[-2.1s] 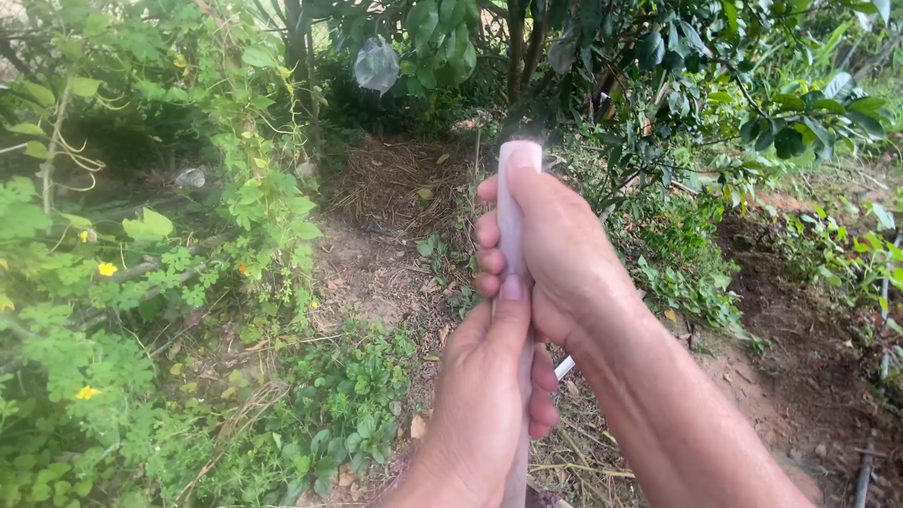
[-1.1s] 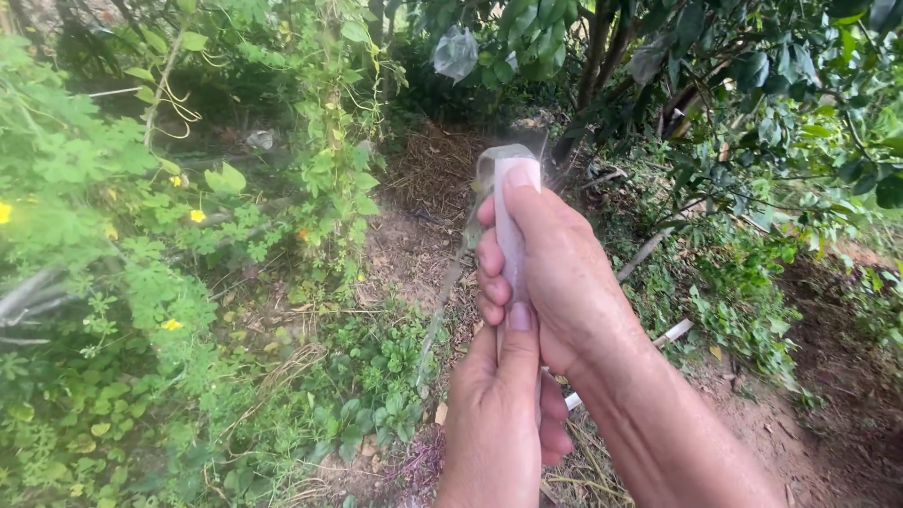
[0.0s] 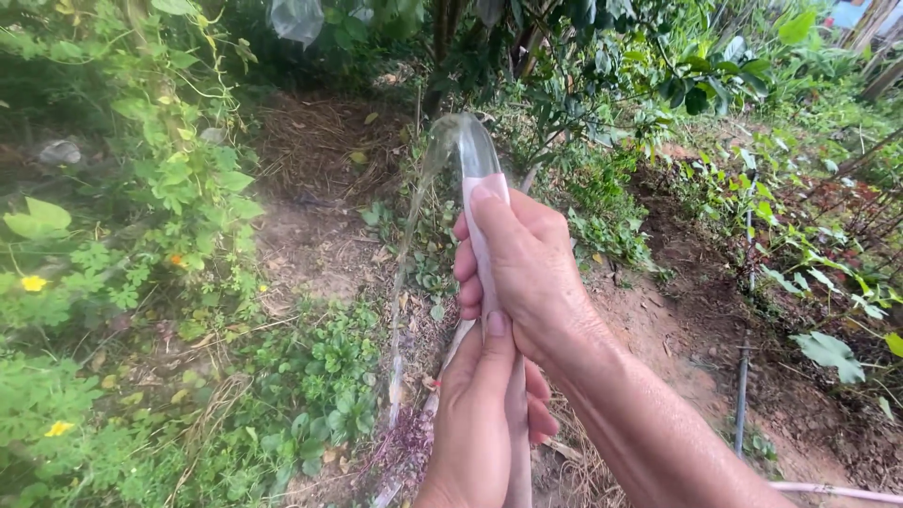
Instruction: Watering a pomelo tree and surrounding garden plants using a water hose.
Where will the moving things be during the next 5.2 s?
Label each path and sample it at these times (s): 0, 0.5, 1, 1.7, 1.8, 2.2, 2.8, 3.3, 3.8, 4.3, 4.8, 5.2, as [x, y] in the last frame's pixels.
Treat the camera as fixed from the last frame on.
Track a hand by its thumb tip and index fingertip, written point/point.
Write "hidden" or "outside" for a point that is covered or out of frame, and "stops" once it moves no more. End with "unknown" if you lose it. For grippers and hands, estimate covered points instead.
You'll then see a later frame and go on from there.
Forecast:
pale pink water hose: [518, 409] [485, 367] [477, 353] [468, 485] [476, 494] [513, 497] [591, 310] [622, 310] [629, 289] [616, 295] [552, 282] [562, 264]
left hand: [489, 319]/[537, 350] [448, 161]/[496, 136] [440, 186]/[497, 167] [434, 368]/[476, 390] [445, 350]/[486, 367] [525, 314]/[546, 349] [631, 108]/[655, 156] [682, 131]/[697, 178] [666, 141]/[685, 159] [616, 192]/[601, 216] [584, 142]/[598, 155] [589, 114]/[595, 127]
right hand: [481, 192]/[463, 237] [471, 148]/[449, 200] [462, 148]/[443, 188] [431, 290]/[413, 311] [439, 268]/[427, 292] [523, 235]/[506, 255] [641, 81]/[630, 100] [700, 56]/[685, 76] [666, 79]/[642, 101] [670, 128]/[632, 152] [593, 169]/[554, 188] [558, 139]/[538, 154]

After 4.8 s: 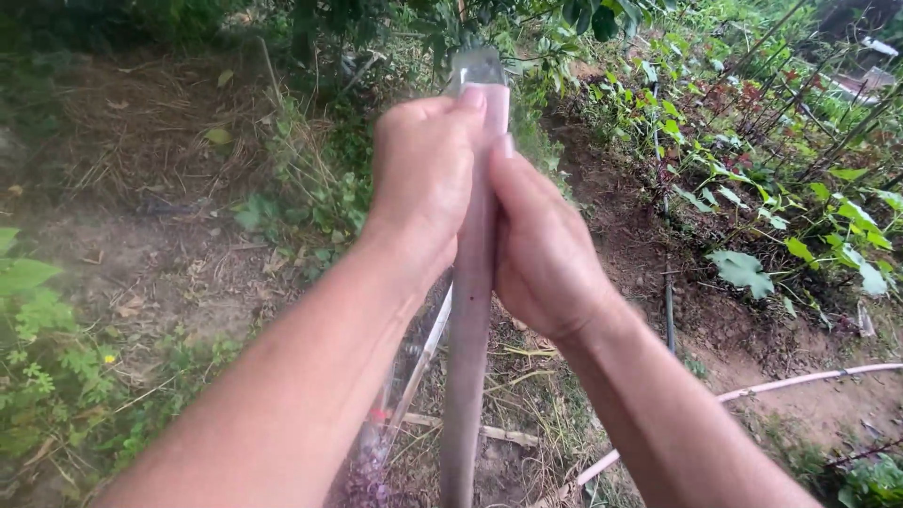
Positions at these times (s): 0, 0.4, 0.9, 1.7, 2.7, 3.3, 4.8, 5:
pale pink water hose: [470, 325] [482, 268] [475, 212] [477, 208] [489, 206] [424, 160] [398, 140] [381, 131]
left hand: [480, 100]/[505, 118] [482, 47]/[494, 65] outside/[489, 17] outside/[490, 3] [494, 25]/[498, 43] [410, 11]/[419, 28] [391, 61]/[405, 77] [395, 59]/[409, 75]
right hand: [501, 144]/[448, 179] [447, 88]/[424, 113] [459, 27]/[433, 51] [456, 54]/[434, 81] [458, 79]/[435, 95] [382, 61]/[370, 82] [385, 28]/[389, 45] [382, 30]/[381, 50]

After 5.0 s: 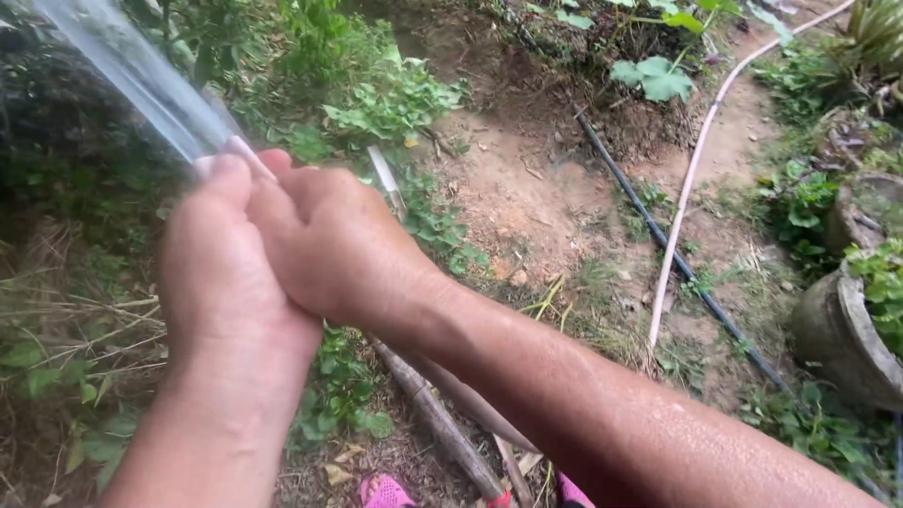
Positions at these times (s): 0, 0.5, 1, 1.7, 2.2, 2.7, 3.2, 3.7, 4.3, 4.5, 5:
pale pink water hose: [473, 406] [412, 438] [572, 421] [412, 410] [426, 348] [436, 344] [417, 353] [382, 382] [365, 389] [370, 391] [343, 409]
left hand: [291, 199]/[334, 198] [245, 230]/[294, 229] [254, 268]/[301, 264] [250, 191]/[302, 187] [199, 99]/[252, 94] [311, 83]/[357, 83] [282, 99]/[328, 103] [129, 153]/[205, 149] [89, 175]/[167, 157] [86, 196]/[154, 177] outside/[60, 246]
right hand: [249, 195]/[246, 210] [186, 243]/[200, 266] [214, 267]/[213, 298] [228, 228]/[215, 235] [239, 136]/[238, 167] [319, 99]/[312, 133] [301, 129]/[295, 163] [225, 181]/[224, 215] [166, 217]/[173, 261] [149, 238]/[164, 284] [65, 308]/[95, 355]

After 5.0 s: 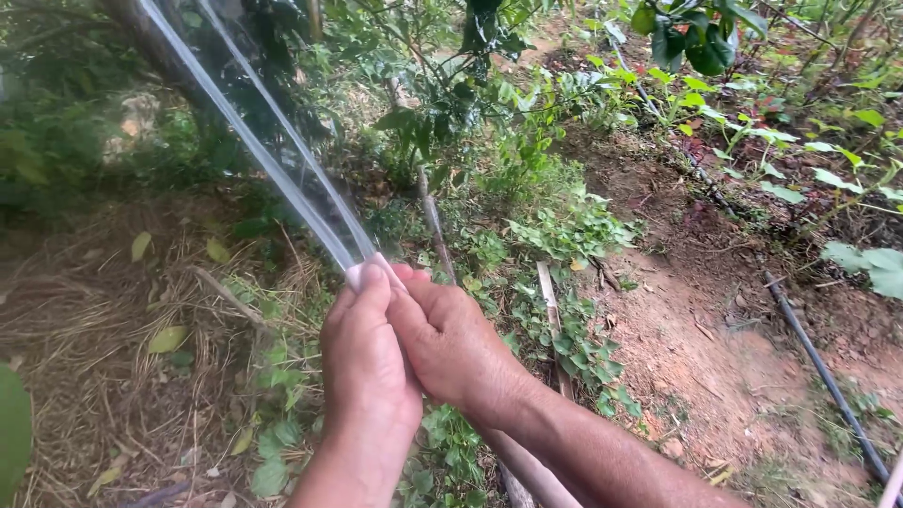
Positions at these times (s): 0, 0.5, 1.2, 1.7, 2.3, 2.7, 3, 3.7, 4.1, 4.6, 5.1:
pale pink water hose: [528, 470] [514, 470] [509, 491] [559, 506] [690, 466] outside outside outside outside outside outside
left hand: [367, 271]/[404, 271] [358, 281]/[393, 274] [350, 284]/[392, 271] [379, 277]/[427, 260] [540, 179]/[590, 174] [419, 253]/[479, 238] [370, 318]/[438, 290] [293, 341]/[389, 303] [290, 374]/[371, 331] [454, 234]/[498, 243] [386, 329]/[412, 324]
right hand: [382, 308]/[374, 346] [366, 316]/[353, 342] [385, 340]/[380, 383] [436, 292]/[418, 319] [614, 198]/[575, 243] [485, 259]/[438, 298] [401, 367]/[381, 395] [371, 390]/[348, 440] [344, 445]/[301, 464] [453, 299]/[415, 325] [353, 337]/[330, 366]

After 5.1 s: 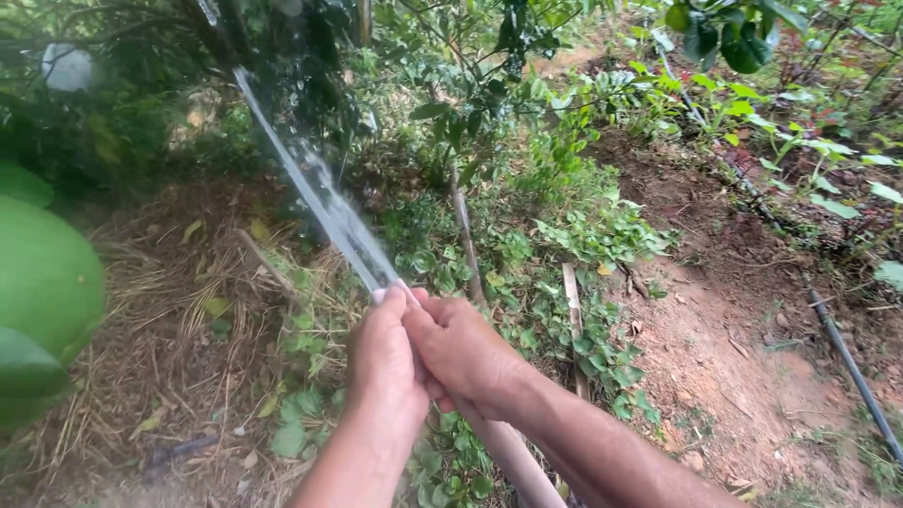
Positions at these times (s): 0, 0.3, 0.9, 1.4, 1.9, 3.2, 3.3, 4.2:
pale pink water hose: [515, 463] [505, 439] [493, 433] [506, 408] [569, 402] [456, 397] [454, 398] [482, 366]
left hand: [402, 289]/[426, 289] [384, 241]/[416, 246] [399, 256]/[428, 265] [442, 205]/[470, 221] [548, 177]/[569, 201] [333, 260]/[373, 270] [317, 269]/[366, 276] [380, 174]/[414, 192]
right hand: [368, 277]/[347, 304] [363, 259]/[346, 289] [382, 271]/[367, 303] [428, 250]/[412, 284] [519, 243]/[495, 276] [345, 280]/[339, 326] [334, 290]/[317, 322] [389, 205]/[364, 213]

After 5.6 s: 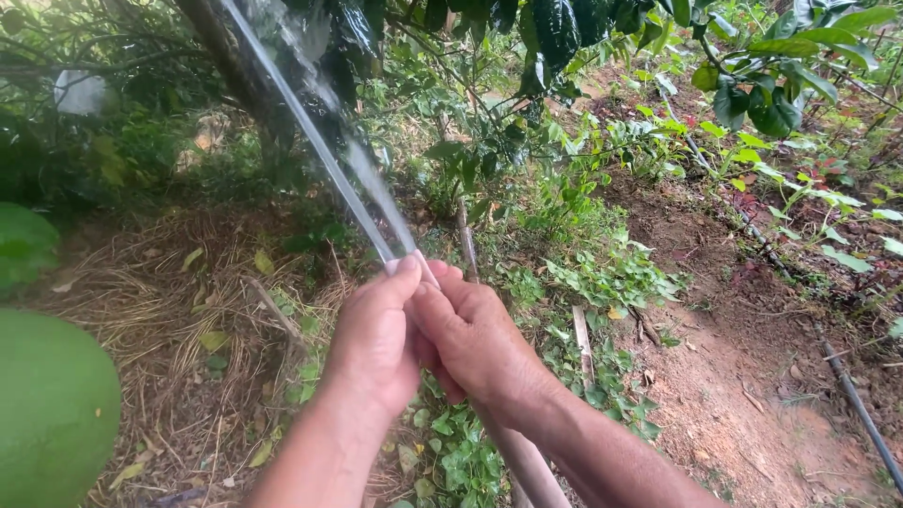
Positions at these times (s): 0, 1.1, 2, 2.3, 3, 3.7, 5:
pale pink water hose: [525, 463] [556, 426] [511, 476] [533, 471] [545, 467] [514, 473] [498, 478]
left hand: [412, 261]/[449, 270] [456, 200]/[486, 204] [401, 256]/[433, 257] [439, 241]/[471, 244] [461, 232]/[491, 236] [420, 247]/[453, 252] [402, 267]/[436, 273]
right hand: [416, 284]/[394, 312] [477, 234]/[456, 252] [412, 285]/[399, 280] [453, 265]/[426, 245] [484, 242]/[454, 281] [432, 294]/[418, 284] [398, 294]/[378, 293]

